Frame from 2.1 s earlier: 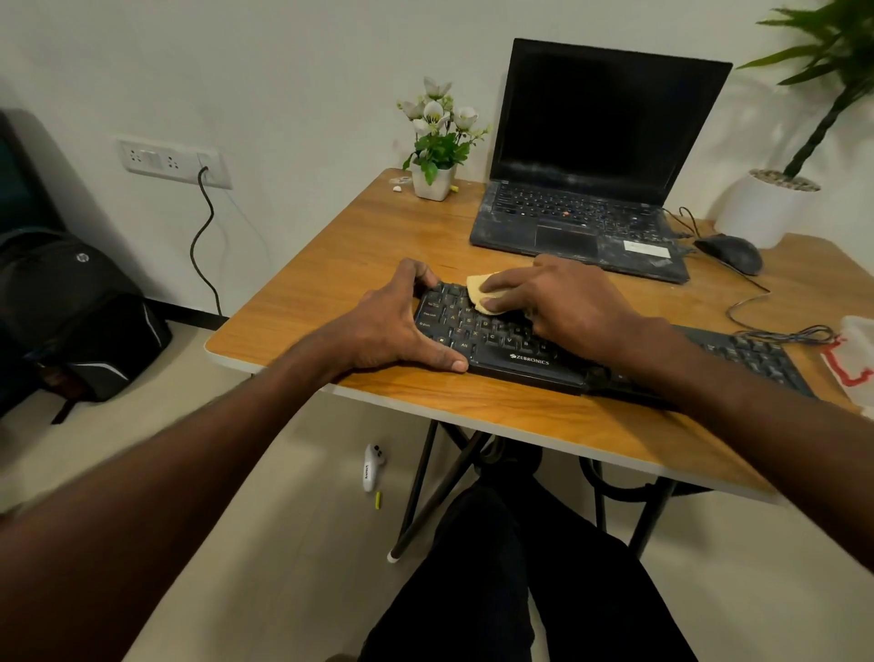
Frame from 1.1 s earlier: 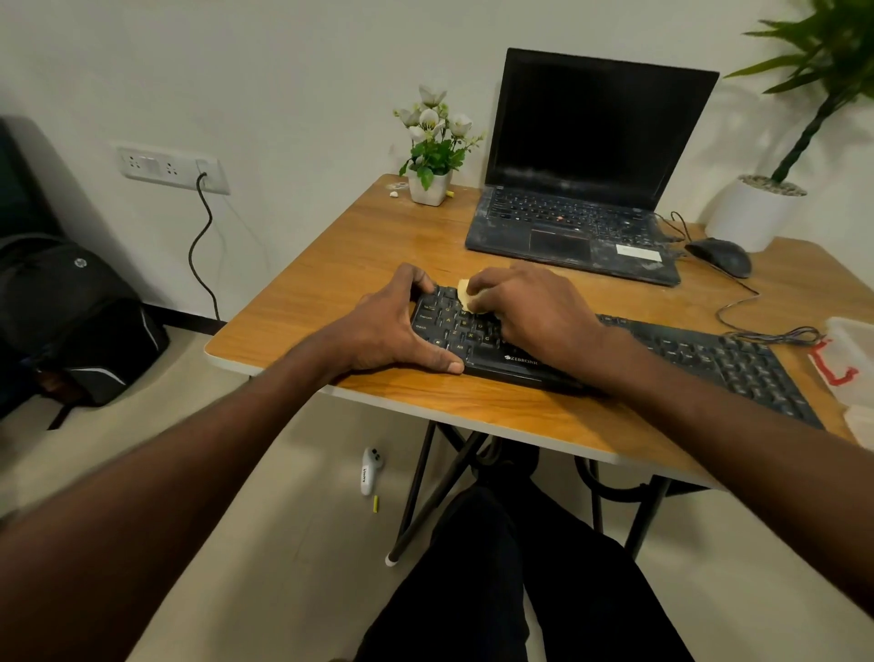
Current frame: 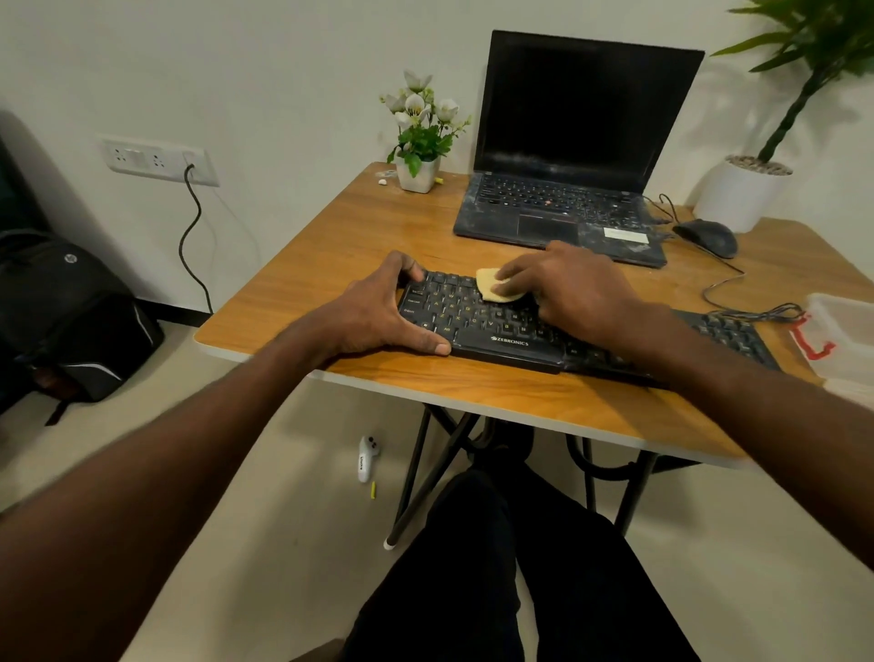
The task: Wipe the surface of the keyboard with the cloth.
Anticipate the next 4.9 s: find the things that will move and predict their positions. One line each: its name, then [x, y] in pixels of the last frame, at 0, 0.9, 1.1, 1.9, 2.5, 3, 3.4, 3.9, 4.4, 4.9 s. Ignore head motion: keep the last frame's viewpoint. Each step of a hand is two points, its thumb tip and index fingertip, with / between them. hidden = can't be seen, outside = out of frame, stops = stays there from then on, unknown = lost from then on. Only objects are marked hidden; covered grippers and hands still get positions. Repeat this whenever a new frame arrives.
pale yellow cloth: [496, 285] [499, 285] [523, 287] [512, 291] [519, 276] [528, 285] [547, 296] [546, 296] [522, 293] [524, 290]
left hand: [450, 349]/[426, 281] [447, 348]/[424, 282] [448, 349]/[425, 283] [456, 272]/[463, 258] [449, 277]/[462, 259] stops
right hand: [529, 291]/[491, 274] [532, 294]/[490, 276] [553, 293]/[513, 284] [499, 290]/[497, 279] [501, 281]/[498, 259] [504, 282]/[504, 261] [523, 285]/[519, 267] [531, 281]/[519, 280] [530, 290]/[505, 289] [535, 297]/[507, 291]

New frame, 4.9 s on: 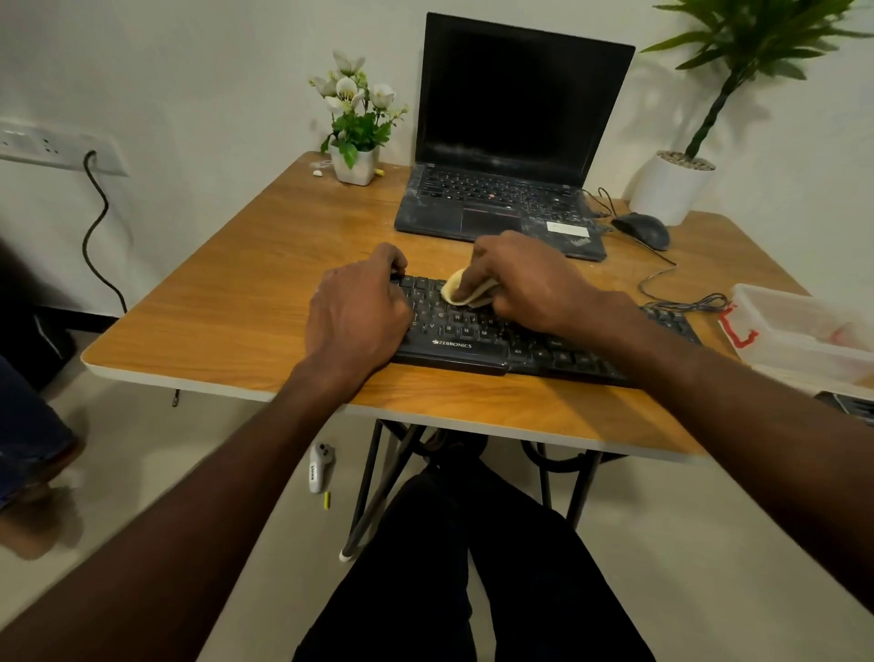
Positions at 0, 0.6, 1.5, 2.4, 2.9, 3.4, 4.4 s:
pale yellow cloth: [467, 289] [475, 283] [479, 280] [508, 286] [555, 291] [541, 300] [509, 299]
left hand: [388, 280]/[399, 259] [397, 275]/[401, 259] [399, 276]/[403, 261] [399, 276]/[403, 259] [397, 275]/[402, 257] [397, 273]/[401, 258] [409, 268]/[400, 250]
right hand: [478, 296]/[449, 290] [484, 286]/[463, 265] [486, 279]/[465, 260] [512, 288]/[486, 258] [561, 296]/[542, 274] [556, 308]/[522, 292] [517, 303]/[492, 298]

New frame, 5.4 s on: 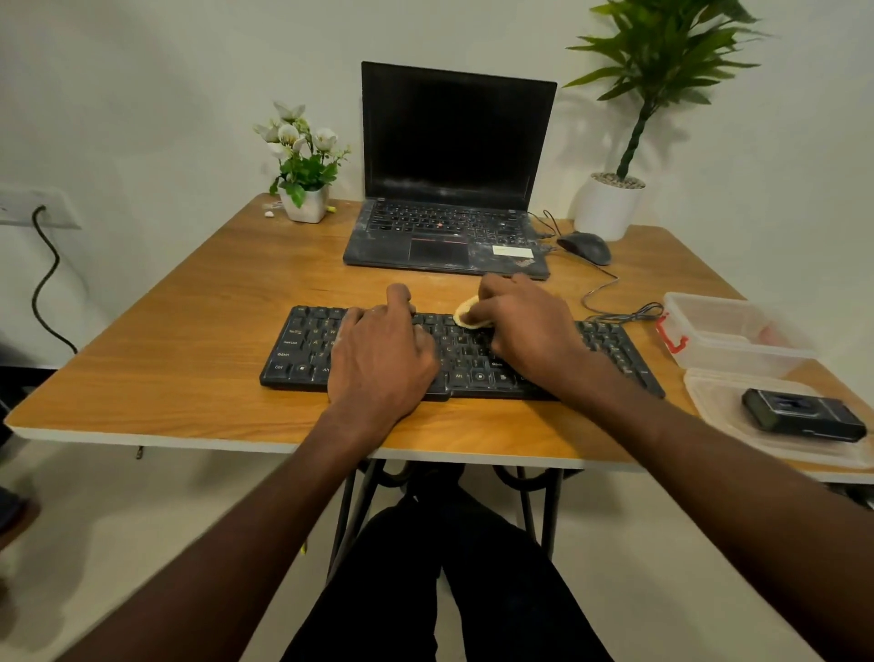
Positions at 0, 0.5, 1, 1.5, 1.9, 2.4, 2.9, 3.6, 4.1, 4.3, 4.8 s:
pale yellow cloth: [470, 315] [488, 322] [481, 322] [522, 327] [538, 339] [566, 326] [568, 333] [564, 326] [593, 337] [604, 338] [620, 339]
left hand: [418, 322]/[408, 304] [420, 323]/[410, 303] [421, 323]/[411, 302] [417, 327]/[409, 306] [417, 325]/[411, 306] [499, 325]/[480, 298] [502, 333]/[485, 317] [510, 328]/[486, 315] stops
right hand: [479, 328]/[458, 304] [499, 328]/[469, 309] [490, 327]/[462, 306] [529, 331]/[504, 319] [547, 345]/[527, 335] [578, 333]/[554, 303] [580, 324]/[566, 321] [556, 328]/[538, 321] [581, 326]/[555, 321] [594, 327]/[574, 329] [619, 325]/[602, 333]

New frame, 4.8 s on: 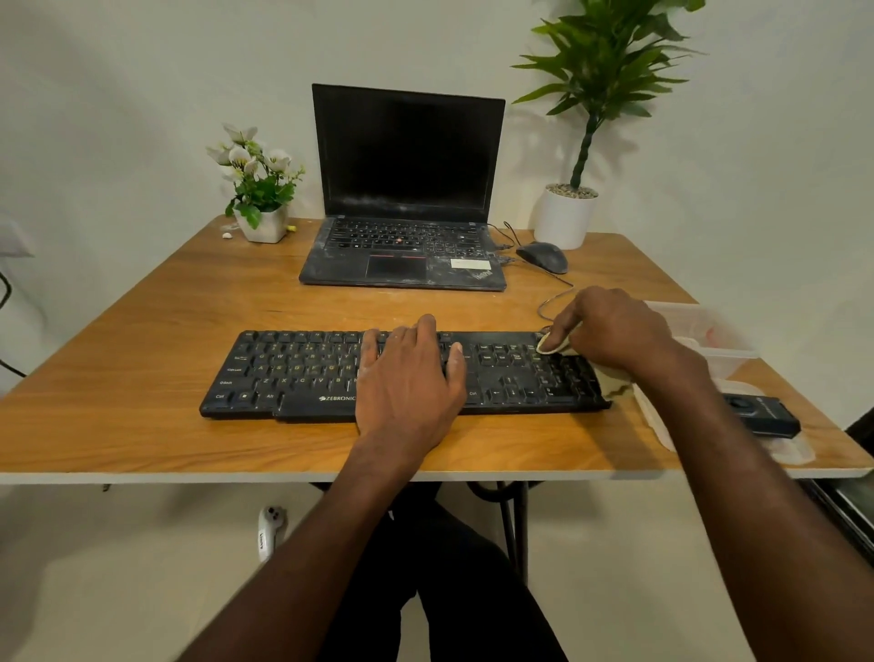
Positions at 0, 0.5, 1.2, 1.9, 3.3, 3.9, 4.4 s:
pale yellow cloth: [565, 348] [571, 349] [569, 349] [569, 348] [576, 359] [598, 372] [584, 376]
right hand: [565, 334]/[547, 343] [565, 333]/[549, 320] [562, 330]/[545, 329] [564, 334]/[546, 323] [564, 331]/[551, 335] [568, 335]/[575, 328] [570, 330]/[576, 328]

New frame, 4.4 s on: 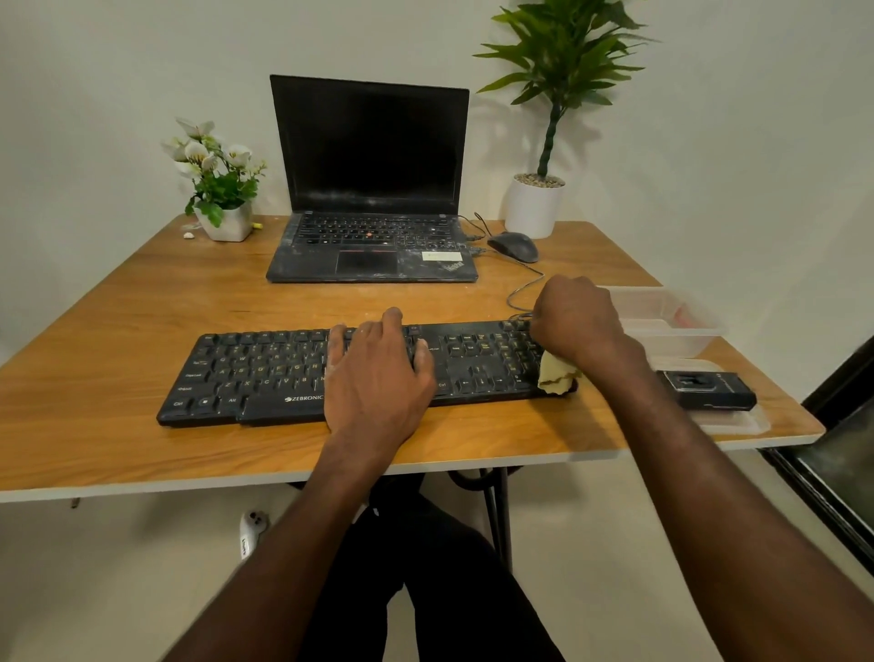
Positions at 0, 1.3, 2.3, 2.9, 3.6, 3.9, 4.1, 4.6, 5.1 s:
pale yellow cloth: [554, 362] [372, 362] [199, 354] [214, 361] [230, 355] [211, 350] [213, 347] [201, 366] [209, 358]
left hand: [420, 339]/[397, 320] [198, 412]/[189, 320] [221, 406]/[196, 324] [214, 424]/[197, 322] [223, 414]/[194, 326] [219, 414]/[190, 328] stops
right hand: [539, 317]/[545, 315] [335, 326]/[325, 317] [174, 351]/[158, 346] [182, 357]/[166, 355] [213, 347]/[192, 346] [193, 341]/[165, 338] [215, 343]/[184, 336] [203, 360]/[165, 364] [212, 356]/[176, 351]

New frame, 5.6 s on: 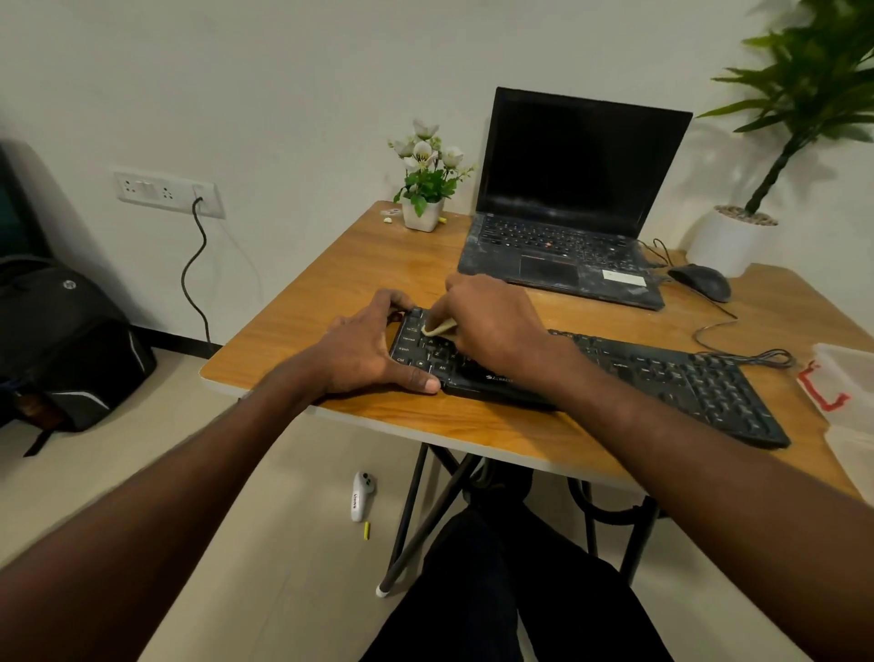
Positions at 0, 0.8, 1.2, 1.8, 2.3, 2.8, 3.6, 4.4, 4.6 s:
pale yellow cloth: [441, 328] [508, 345] [480, 337] [487, 340] [512, 343] [535, 348] [549, 347] [561, 354] [556, 346]
left hand: [443, 384]/[416, 308] [442, 386]/[414, 311] [444, 386]/[416, 312] [444, 384]/[414, 314] [444, 382]/[415, 316] [444, 382]/[416, 320] [445, 381]/[417, 315] [474, 319]/[467, 326] [473, 318]/[469, 325]
right hand: [441, 326]/[419, 314] [498, 335]/[476, 331] [468, 325]/[447, 315] [473, 336]/[454, 327] [504, 331]/[478, 323] [528, 346]/[509, 338] [547, 344]/[523, 323] [557, 353]/[534, 343] [546, 343]/[525, 329]

